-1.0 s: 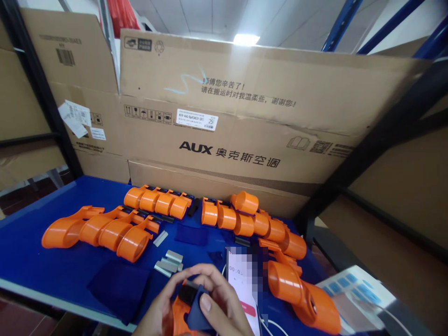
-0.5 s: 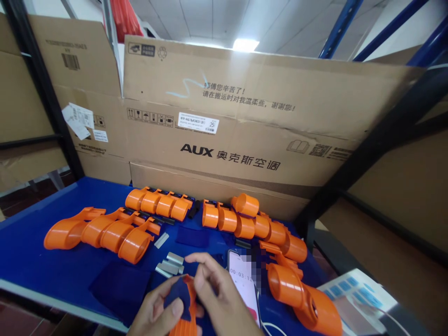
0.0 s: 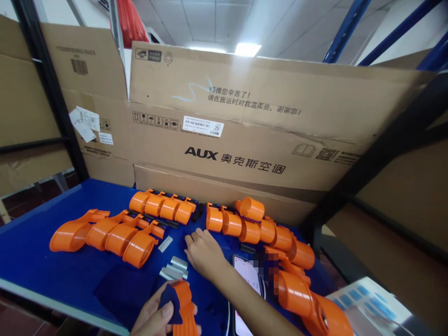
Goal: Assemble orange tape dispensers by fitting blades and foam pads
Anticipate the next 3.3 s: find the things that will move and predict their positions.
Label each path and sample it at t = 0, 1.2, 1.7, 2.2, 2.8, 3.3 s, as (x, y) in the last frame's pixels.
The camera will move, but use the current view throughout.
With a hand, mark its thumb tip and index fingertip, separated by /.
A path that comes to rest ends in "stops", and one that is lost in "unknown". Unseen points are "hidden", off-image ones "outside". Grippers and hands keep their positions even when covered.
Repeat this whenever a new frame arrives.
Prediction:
orange tape dispenser: hidden (194, 302) (187, 302) (201, 296) (199, 261) (203, 263)
dark blue sheet: (194, 243) (210, 307) (204, 317) hidden hidden hidden
right hand: (189, 247)/(187, 241) outside/(196, 262) (202, 318)/(192, 275) (229, 269)/(213, 265) (258, 258)/(242, 252) (264, 235)/(262, 220)

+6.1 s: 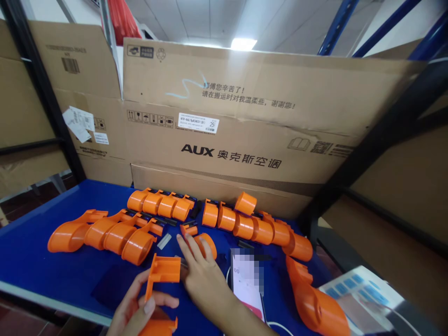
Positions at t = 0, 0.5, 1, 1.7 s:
orange tape dispenser: (158, 303) (166, 300) (180, 298) (183, 298)
serrated metal blade: hidden (196, 250) (220, 262) (212, 272)
left hand: (154, 289)/(155, 271) (164, 285)/(165, 270) (178, 286)/(178, 274) (179, 295)/(188, 276)
right hand: (180, 272)/(180, 266) (209, 261)/(197, 249) (228, 264)/(232, 244) (208, 288)/(209, 267)

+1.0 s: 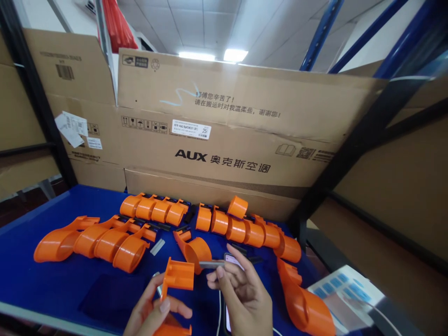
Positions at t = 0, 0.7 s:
serrated metal blade: (211, 265) (204, 275)
left hand: (170, 291)/(170, 279) (171, 299)/(181, 280)
right hand: (219, 266)/(223, 246) (199, 291)/(201, 270)

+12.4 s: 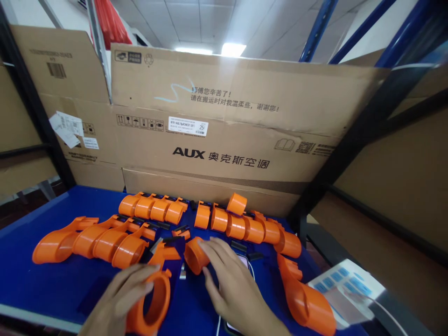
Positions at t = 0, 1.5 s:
orange tape dispenser: (195, 253) (196, 284)
orange tape dispenser: (150, 297) (175, 255)
left hand: (142, 302)/(156, 274) (157, 277)/(187, 256)
right hand: (209, 275)/(197, 246) (278, 237)/(268, 214)

